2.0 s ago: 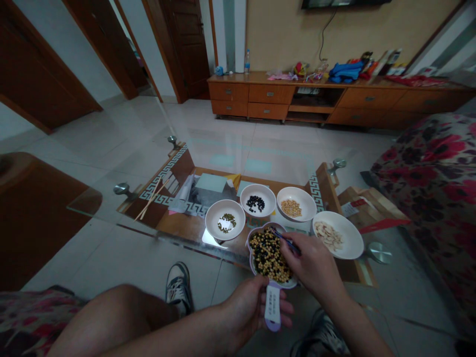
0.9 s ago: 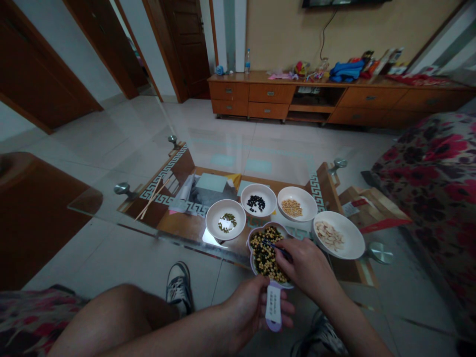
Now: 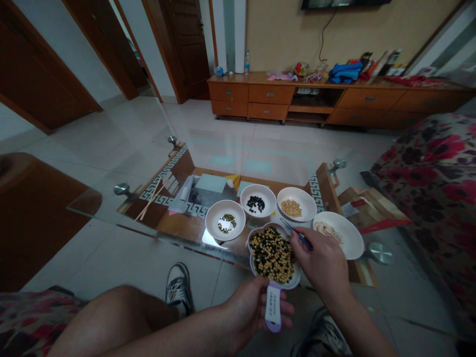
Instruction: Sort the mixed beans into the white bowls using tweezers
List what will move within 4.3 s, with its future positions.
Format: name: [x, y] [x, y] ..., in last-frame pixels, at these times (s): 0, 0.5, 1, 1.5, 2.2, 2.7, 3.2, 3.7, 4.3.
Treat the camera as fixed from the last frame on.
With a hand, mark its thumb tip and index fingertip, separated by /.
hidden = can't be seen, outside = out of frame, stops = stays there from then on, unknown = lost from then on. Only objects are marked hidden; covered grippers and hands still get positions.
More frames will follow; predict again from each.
purple metal tweezers: [297, 234] [309, 228] [293, 238] [289, 240] [276, 251] [276, 251] [277, 251] [277, 251] [259, 238]
right hand: [294, 234]/[292, 231] [306, 226]/[305, 223] [290, 237]/[288, 235] [289, 240]/[285, 240] [279, 251]/[275, 252] [279, 252]/[276, 254] [280, 252]/[276, 254] [280, 251]/[276, 253] [258, 238]/[252, 237]

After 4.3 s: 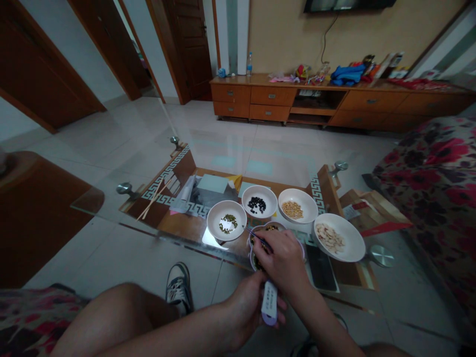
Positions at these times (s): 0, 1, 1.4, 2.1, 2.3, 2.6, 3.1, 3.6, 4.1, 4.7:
purple metal tweezers: [260, 239] [277, 247] [276, 251] [280, 254] stops
right hand: [259, 238]/[253, 238] [280, 250]/[275, 249] [278, 250]/[274, 252] [282, 255]/[279, 256] stops

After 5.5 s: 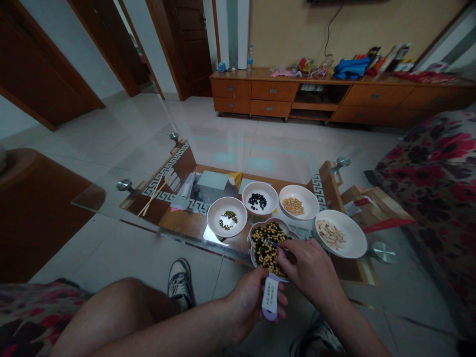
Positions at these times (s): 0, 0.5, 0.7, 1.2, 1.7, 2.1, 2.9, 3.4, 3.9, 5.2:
purple metal tweezers: [280, 248] [261, 234] [261, 233] [277, 240] [274, 243] stops
right hand: [282, 250]/[278, 251] [260, 232]/[254, 231] [260, 231]/[255, 230] [278, 241]/[275, 241] [275, 245]/[272, 245] stops

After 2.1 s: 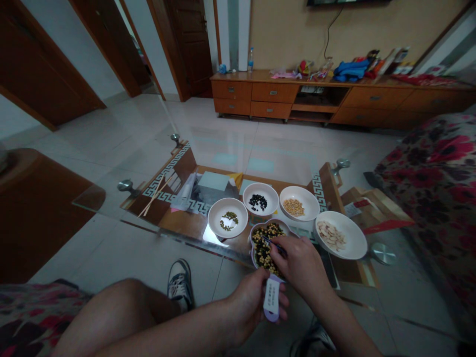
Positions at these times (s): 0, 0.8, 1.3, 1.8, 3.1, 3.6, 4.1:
purple metal tweezers: [274, 244] [273, 244] [273, 244] [273, 244] [273, 244] [268, 239] [263, 238]
right hand: [274, 245]/[271, 245] [274, 246]/[269, 245] [273, 246]/[270, 245] [274, 245]/[270, 246] [274, 246]/[270, 247] [267, 237]/[261, 238] [262, 236]/[257, 234]

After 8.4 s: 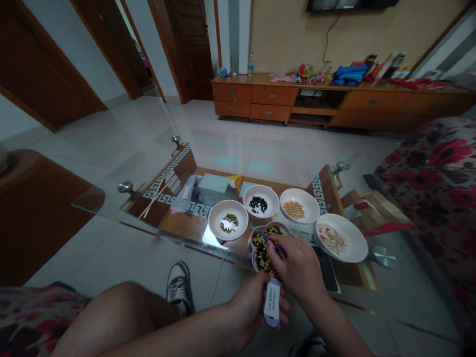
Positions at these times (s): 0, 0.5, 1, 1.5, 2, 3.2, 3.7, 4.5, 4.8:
purple metal tweezers: [272, 242] [270, 247] [269, 246] [269, 245] [271, 246] [260, 241] [278, 243] [273, 246] [271, 246]
right hand: [272, 242]/[267, 240] [269, 245]/[266, 246] [268, 245]/[265, 246] [268, 245]/[264, 246] [270, 246]/[266, 246] [259, 240]/[252, 238] [275, 243]/[271, 239] [273, 247]/[269, 246] [269, 245]/[265, 245]

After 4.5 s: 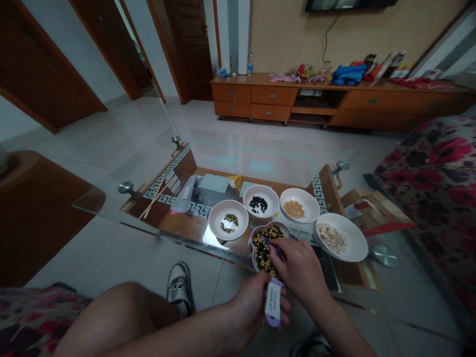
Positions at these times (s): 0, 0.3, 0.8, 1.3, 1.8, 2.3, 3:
purple metal tweezers: [274, 246] [272, 246] [271, 246] [271, 246] [271, 246] [275, 246] [265, 241]
right hand: [274, 247]/[269, 245] [270, 245]/[265, 245] [271, 245]/[266, 244] [271, 245]/[265, 245] [270, 245]/[265, 245] [274, 245]/[268, 244] [263, 239]/[257, 235]

